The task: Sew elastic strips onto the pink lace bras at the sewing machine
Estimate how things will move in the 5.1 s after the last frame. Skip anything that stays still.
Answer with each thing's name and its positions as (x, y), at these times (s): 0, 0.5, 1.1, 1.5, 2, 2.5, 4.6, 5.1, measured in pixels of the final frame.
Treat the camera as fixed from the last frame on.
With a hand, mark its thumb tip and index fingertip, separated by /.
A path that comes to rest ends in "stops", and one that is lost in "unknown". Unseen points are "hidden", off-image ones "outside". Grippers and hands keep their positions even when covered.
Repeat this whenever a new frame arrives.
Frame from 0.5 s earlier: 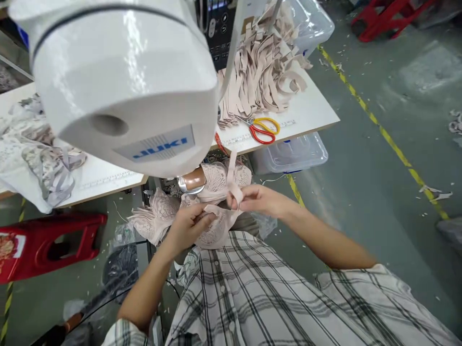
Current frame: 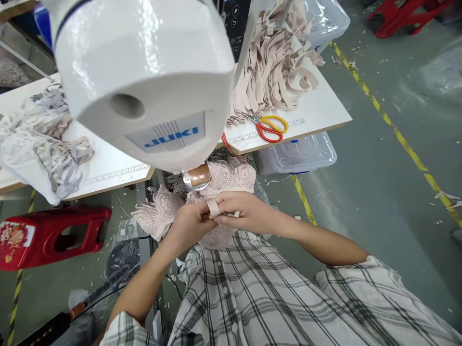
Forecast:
pink lace bra: (215, 231) (217, 207) (211, 204) (212, 200) (215, 196) (215, 195) (211, 193) (216, 191)
pink elastic strip: (213, 207) (213, 183) (205, 179) (205, 176) (210, 176) (210, 176) hidden hidden
left hand: (216, 219)/(212, 223) (209, 204)/(213, 191) (198, 192)/(203, 183) (196, 185)/(201, 177) (197, 181)/(202, 174) (197, 181)/(201, 174) (192, 193)/(187, 186) (210, 196)/(207, 175)
right hand: (218, 219)/(210, 221) (216, 173)/(210, 178) (193, 151)/(199, 152) (197, 151)/(206, 153) (198, 150)/(203, 151) (199, 150)/(205, 151) (200, 153)/(201, 157) (201, 150)/(201, 154)

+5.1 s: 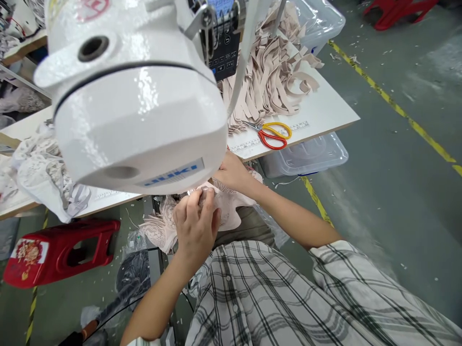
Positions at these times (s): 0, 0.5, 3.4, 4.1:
pink lace bra: (222, 207) (226, 204) (235, 218) (261, 284)
pink elastic strip: hidden hidden (213, 186) (221, 318)
left hand: (217, 211)/(212, 190) (214, 203)/(209, 184) (196, 204)/(206, 210) outside
right hand: (204, 166)/(204, 169) (202, 162)/(200, 161) (222, 206)/(220, 200) (275, 280)/(269, 288)

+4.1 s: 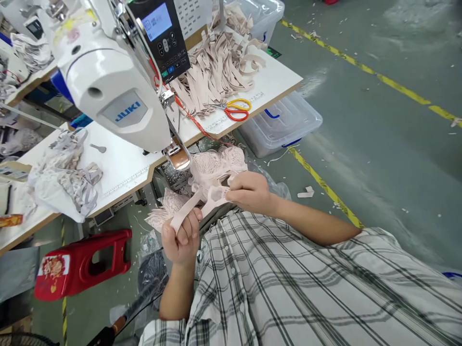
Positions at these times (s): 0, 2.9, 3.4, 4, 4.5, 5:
pink lace bra: (213, 190) hidden hidden (180, 183) stops
pink elastic strip: (186, 210) hidden hidden (187, 205) (194, 195) (194, 196)

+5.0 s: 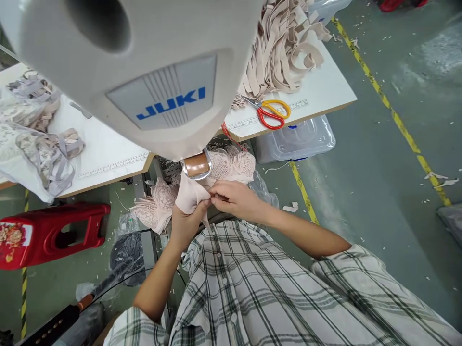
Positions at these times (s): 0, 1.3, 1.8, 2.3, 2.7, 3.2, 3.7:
pink lace bra: (193, 194) (201, 188) (200, 186) (188, 197) (184, 179) (193, 175) (192, 174)
pink elastic strip: (206, 219) (212, 212) (216, 212) (203, 243) (195, 171) (205, 160) hidden
left hand: (209, 200)/(206, 192) (214, 195)/(212, 198) (215, 188)/(212, 186) (150, 224)/(168, 182) (193, 213)/(179, 175) (194, 191)/(198, 168) (200, 187)/(199, 165)
right hand: (212, 199)/(213, 203) (220, 195)/(217, 196) (219, 191)/(218, 193) (214, 201)/(206, 200) (207, 168)/(212, 172) (203, 164)/(200, 164) (204, 158)/(201, 160)

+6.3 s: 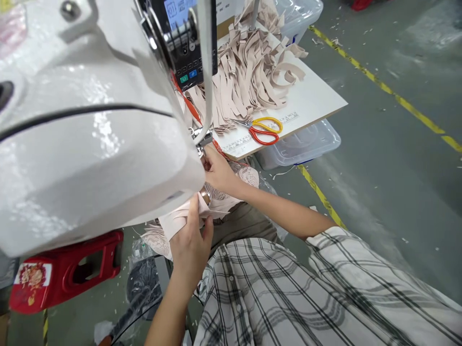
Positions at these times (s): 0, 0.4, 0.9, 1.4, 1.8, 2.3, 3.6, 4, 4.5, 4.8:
pink lace bra: (199, 209) (202, 207) (240, 222) (212, 229) (216, 228) (216, 229) (216, 226) (213, 229) (209, 232) (207, 230)
pink elastic strip: hidden hidden (231, 210) (206, 232) (212, 226) (212, 226) hidden hidden hidden hidden
red and yellow scissors: (260, 129) (260, 129) (260, 129) (260, 129) (260, 129) (260, 129) (246, 226) (252, 227) (236, 234) (240, 234)
left hand: (207, 218)/(192, 194) (210, 219)/(175, 200) (226, 251)/(225, 230) (212, 229)/(216, 239) (209, 228)/(215, 238) (211, 228)/(216, 240) (209, 222)/(215, 229) (204, 226)/(208, 235) (204, 225)/(207, 234) (202, 224)/(204, 236)

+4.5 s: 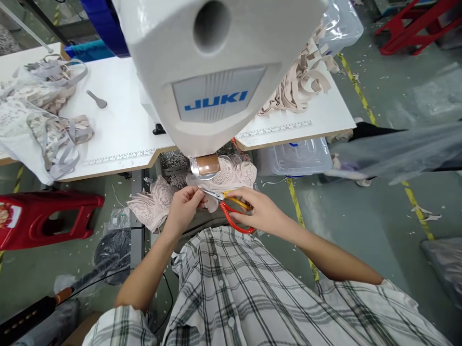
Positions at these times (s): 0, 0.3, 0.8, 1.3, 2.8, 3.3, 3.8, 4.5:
pink lace bra: (208, 197) (208, 194) (217, 191) (223, 192) (203, 172) (206, 172) (209, 171) (212, 172)
red and yellow scissors: (231, 206) (236, 206) (285, 113) stops
left hand: (206, 189)/(205, 199) (204, 187)/(202, 200) (213, 190)/(214, 200) (224, 213)/(220, 192) (210, 185)/(202, 160) stops
right hand: (234, 213)/(226, 199) (241, 211)/(232, 199) (255, 157)/(256, 140) (240, 173)/(241, 181) unknown

